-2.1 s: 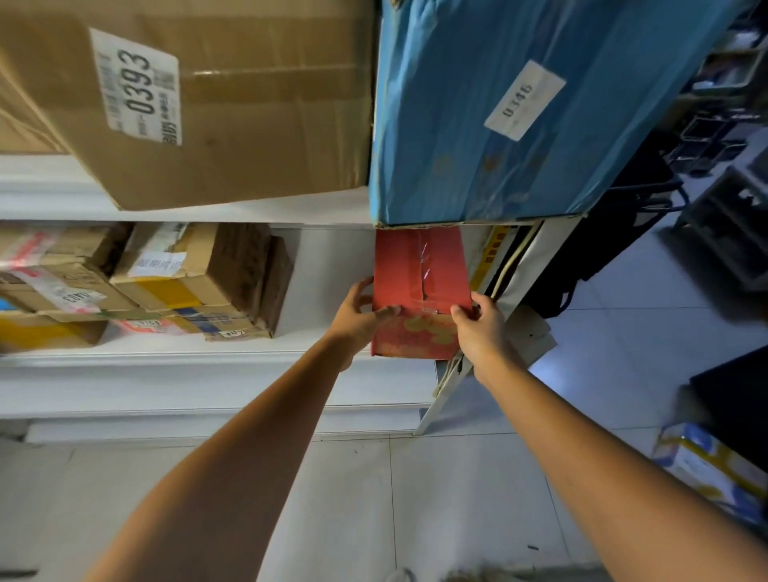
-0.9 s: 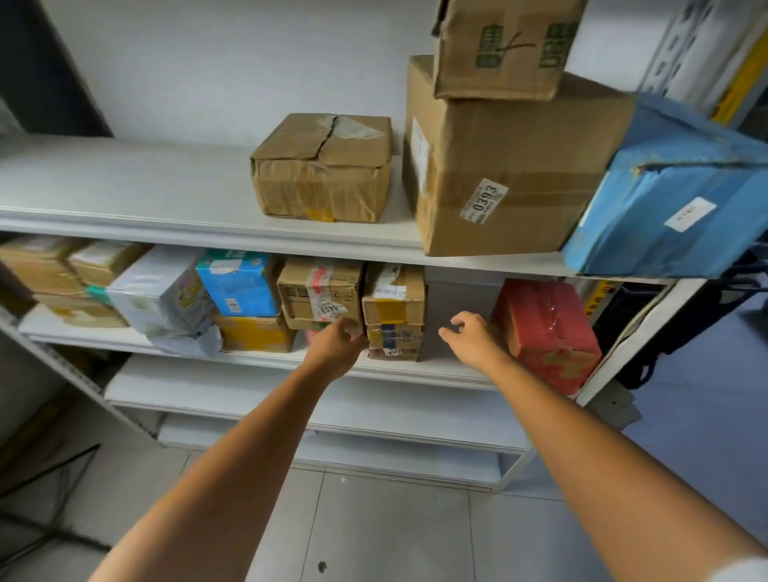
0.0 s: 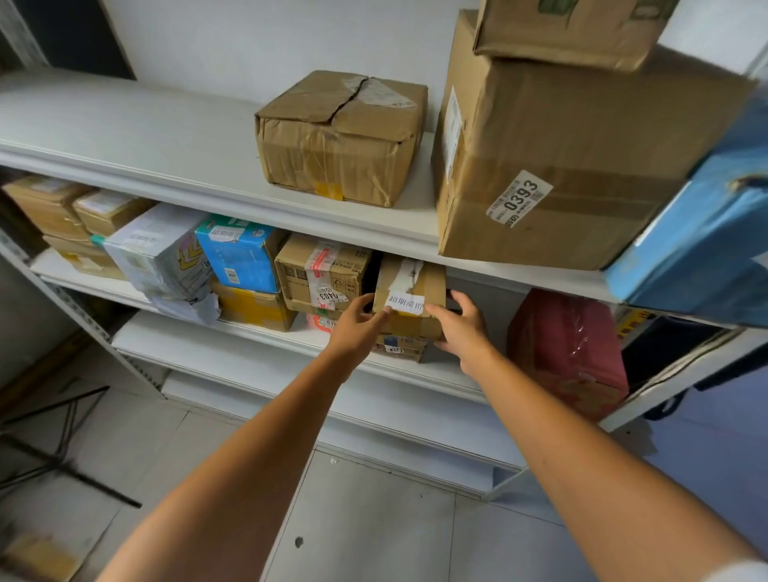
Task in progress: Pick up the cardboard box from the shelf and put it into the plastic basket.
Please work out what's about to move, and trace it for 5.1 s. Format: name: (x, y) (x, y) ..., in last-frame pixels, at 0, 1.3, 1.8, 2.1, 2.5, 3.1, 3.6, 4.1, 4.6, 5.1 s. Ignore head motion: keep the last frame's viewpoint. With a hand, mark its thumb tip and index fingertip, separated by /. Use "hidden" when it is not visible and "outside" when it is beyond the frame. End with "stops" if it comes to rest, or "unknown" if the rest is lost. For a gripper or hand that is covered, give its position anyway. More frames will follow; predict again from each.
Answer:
taped brown cardboard box with torn label: (409, 298) (324, 366) (39, 409) outside outside hidden hidden hidden hidden hidden
left hand: (389, 308)/(376, 296) (302, 416)/(283, 396) (18, 473)/outside outside outside unknown
right hand: (426, 303)/(446, 290) (356, 405)/(371, 351) (87, 436)/(106, 356) outside outside unknown

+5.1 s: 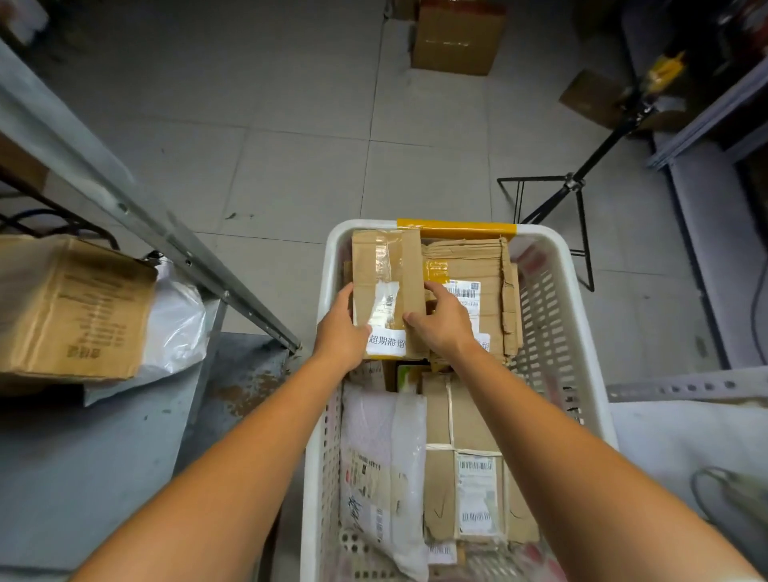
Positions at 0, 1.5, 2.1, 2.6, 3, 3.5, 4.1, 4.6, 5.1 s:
taped brown cardboard box with torn label: (388, 294) (386, 331) stops

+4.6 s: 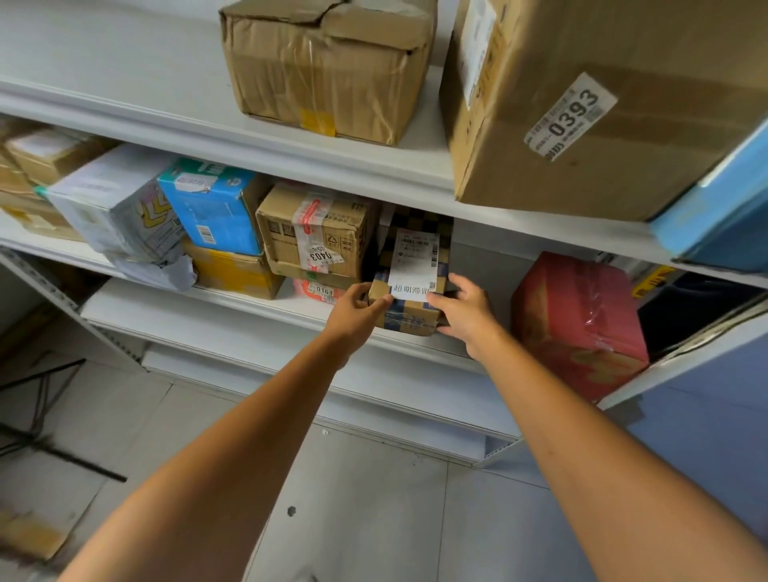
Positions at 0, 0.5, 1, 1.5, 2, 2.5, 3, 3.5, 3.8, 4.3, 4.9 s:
blue checkered cardboard box: (412, 271) (445, 310) (394, 337) (191, 311) outside outside hidden hidden hidden hidden hidden
left hand: (391, 294)/(376, 286) (431, 368)/(407, 317) (373, 397)/(343, 365) (156, 390)/(108, 326) outside unknown
right hand: (427, 300)/(445, 277) (466, 355)/(486, 308) (424, 399)/(443, 322) (243, 369)/(273, 283) outside outside unknown

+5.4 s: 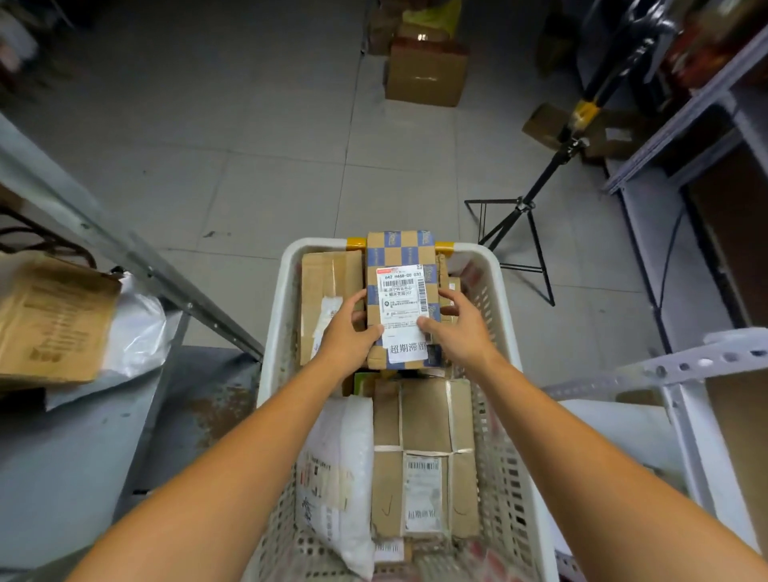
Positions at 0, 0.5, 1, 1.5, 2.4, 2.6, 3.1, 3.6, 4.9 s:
left hand: (379, 325)/(365, 289) (381, 326)/(365, 293) (399, 316)/(393, 290) (569, 384)/(565, 345) unknown
right hand: (422, 319)/(438, 287) (422, 318)/(435, 288) (494, 334)/(504, 317) outside unknown

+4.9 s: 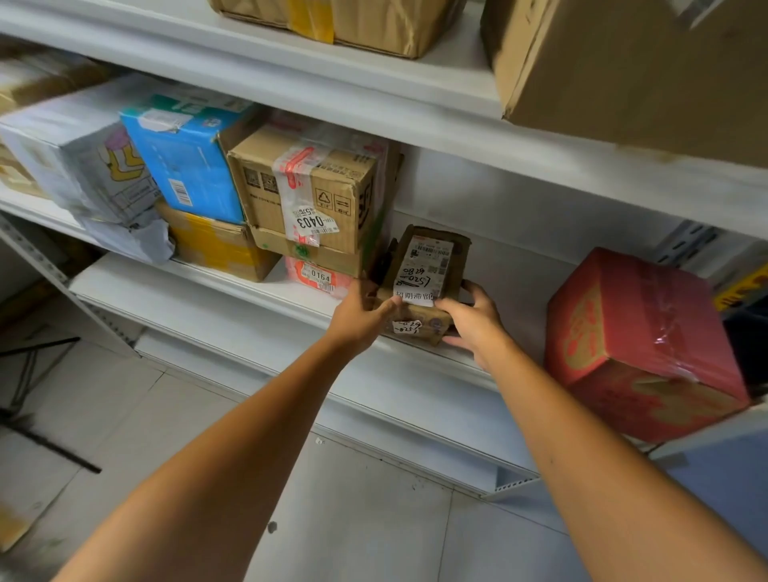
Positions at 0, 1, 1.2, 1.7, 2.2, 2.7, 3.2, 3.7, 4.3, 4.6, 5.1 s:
worn cardboard box with handwritten label: (422, 281) (416, 310) (418, 329) (433, 354) (345, 417) outside hidden hidden hidden hidden hidden
left hand: (402, 297)/(382, 287) (391, 333)/(383, 301) (390, 356)/(384, 324) (406, 378)/(393, 334) (277, 467)/(270, 416) outside unknown
right hand: (433, 300)/(451, 280) (430, 326)/(456, 300) (431, 352)/(461, 323) (454, 385)/(490, 338) (376, 502)/(414, 385) outside unknown

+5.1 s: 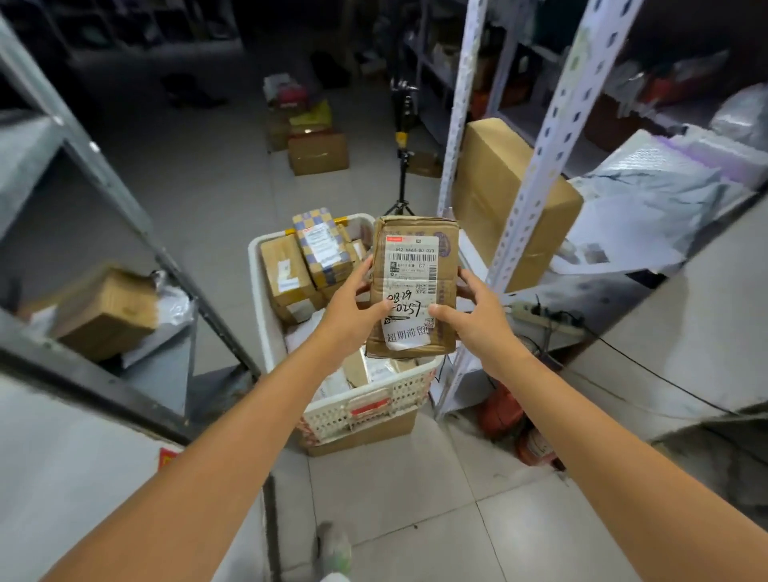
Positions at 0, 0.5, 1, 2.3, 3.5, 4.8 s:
worn cardboard box with handwritten label: (412, 287) (352, 273) (362, 304) (371, 307) (385, 312) hidden
left hand: (390, 299)/(371, 252) (337, 285)/(321, 252) (351, 311)/(337, 289) (356, 312)/(351, 307) (471, 253)/(475, 236) outside
right hand: (432, 306)/(444, 267) (368, 286)/(375, 257) (372, 308)/(379, 288) (381, 304)/(387, 302) (555, 278)/(570, 271) outside

